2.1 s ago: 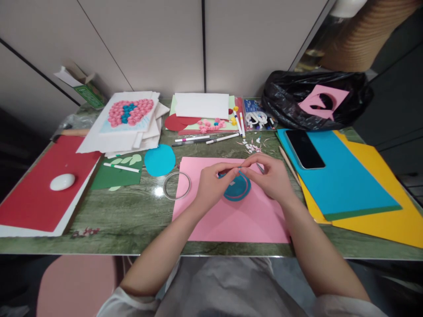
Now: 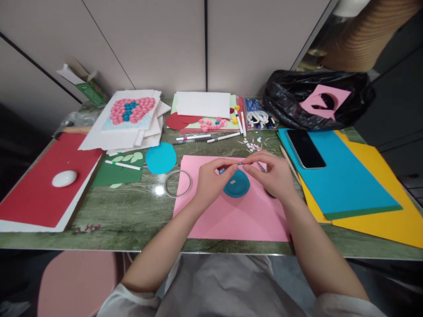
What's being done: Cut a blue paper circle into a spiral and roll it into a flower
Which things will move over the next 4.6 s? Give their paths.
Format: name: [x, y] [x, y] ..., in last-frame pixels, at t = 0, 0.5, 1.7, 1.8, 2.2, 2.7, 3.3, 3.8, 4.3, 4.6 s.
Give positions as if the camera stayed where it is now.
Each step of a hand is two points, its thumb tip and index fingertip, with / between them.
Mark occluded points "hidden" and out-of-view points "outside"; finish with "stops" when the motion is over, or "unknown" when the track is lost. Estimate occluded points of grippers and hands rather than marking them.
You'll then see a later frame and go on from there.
pink paper spiral strip: [240, 165] [240, 164] [240, 166] [240, 166] [241, 166] [242, 167] [241, 170] [243, 172] [247, 174] [248, 176]
left hand: [238, 166]/[241, 165] [237, 165]/[240, 164] [239, 166]/[241, 165] [239, 166]/[241, 165] [239, 168]/[241, 164] [240, 170]/[243, 166] [242, 173]/[245, 171] [244, 179]/[248, 173] [250, 179]/[249, 177] [248, 177]/[247, 180]
right hand: [244, 166]/[242, 165] [245, 166]/[242, 164] [243, 166]/[244, 167] [243, 167]/[244, 168] [244, 166]/[247, 168] [244, 166]/[249, 168] [240, 170]/[248, 172] [240, 173]/[251, 173] [245, 177]/[252, 173] [244, 177]/[252, 174]

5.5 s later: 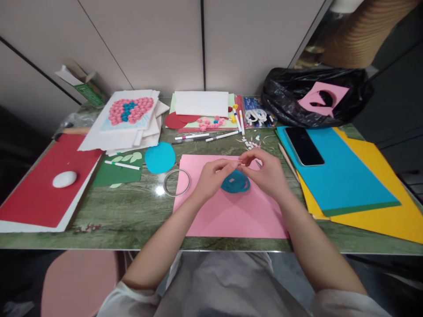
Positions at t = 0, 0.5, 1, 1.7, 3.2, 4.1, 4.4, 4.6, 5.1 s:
pink paper spiral strip: [239, 166] [238, 166] [235, 165] [237, 169] [235, 165] [235, 168] [234, 166] [230, 161] [235, 165]
left hand: [238, 163]/[243, 167] [237, 163]/[246, 165] [234, 162]/[244, 164] [240, 171]/[240, 160] [240, 172]/[236, 158] [238, 174]/[241, 160] [234, 171]/[237, 157] [235, 170]/[235, 156] [240, 171]/[239, 158]
right hand: [240, 167]/[241, 163] [241, 167]/[245, 166] [240, 163]/[239, 165] [241, 169]/[244, 171] [237, 165]/[236, 163] [236, 171]/[239, 174] [236, 170]/[231, 168] [235, 169]/[225, 165] [237, 168]/[239, 170]

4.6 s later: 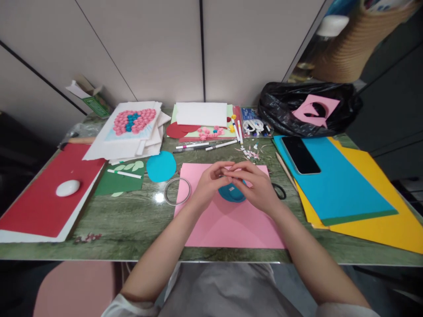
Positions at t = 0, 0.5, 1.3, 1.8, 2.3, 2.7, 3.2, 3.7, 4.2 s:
pink paper spiral strip: [229, 172] [233, 176] [230, 174] [235, 173] [238, 177] [234, 177] [231, 176] [229, 173] [234, 175]
left hand: [234, 180]/[233, 166] [239, 182]/[237, 168] [234, 177]/[231, 164] [239, 179]/[234, 166] [242, 183]/[239, 170] [236, 184]/[236, 169] [231, 180]/[231, 165] [231, 179]/[231, 165] [237, 180]/[234, 167]
right hand: [234, 179]/[225, 175] [236, 178]/[237, 180] [235, 178]/[227, 175] [238, 174]/[234, 175] [239, 178]/[245, 183] [236, 180]/[237, 182] [235, 177]/[231, 178] [235, 177]/[225, 175] [236, 177]/[235, 178]

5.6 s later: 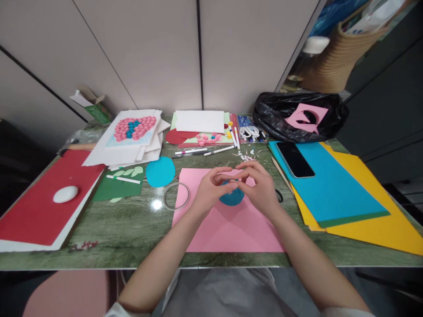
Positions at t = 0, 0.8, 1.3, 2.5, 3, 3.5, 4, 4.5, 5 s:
left hand: [239, 185]/[231, 171] [237, 184]/[233, 170] [234, 179]/[229, 166] [233, 181]/[229, 168] [238, 184]/[232, 169] [240, 187]/[237, 174] [234, 179]/[228, 167] [231, 178]/[226, 168] [235, 179]/[230, 169]
right hand: [235, 179]/[234, 181] [234, 182]/[238, 185] [234, 180]/[225, 179] [233, 180]/[228, 178] [234, 180]/[229, 179] [234, 183]/[239, 186] [232, 179]/[231, 179] [231, 180]/[225, 178] [235, 179]/[234, 181]

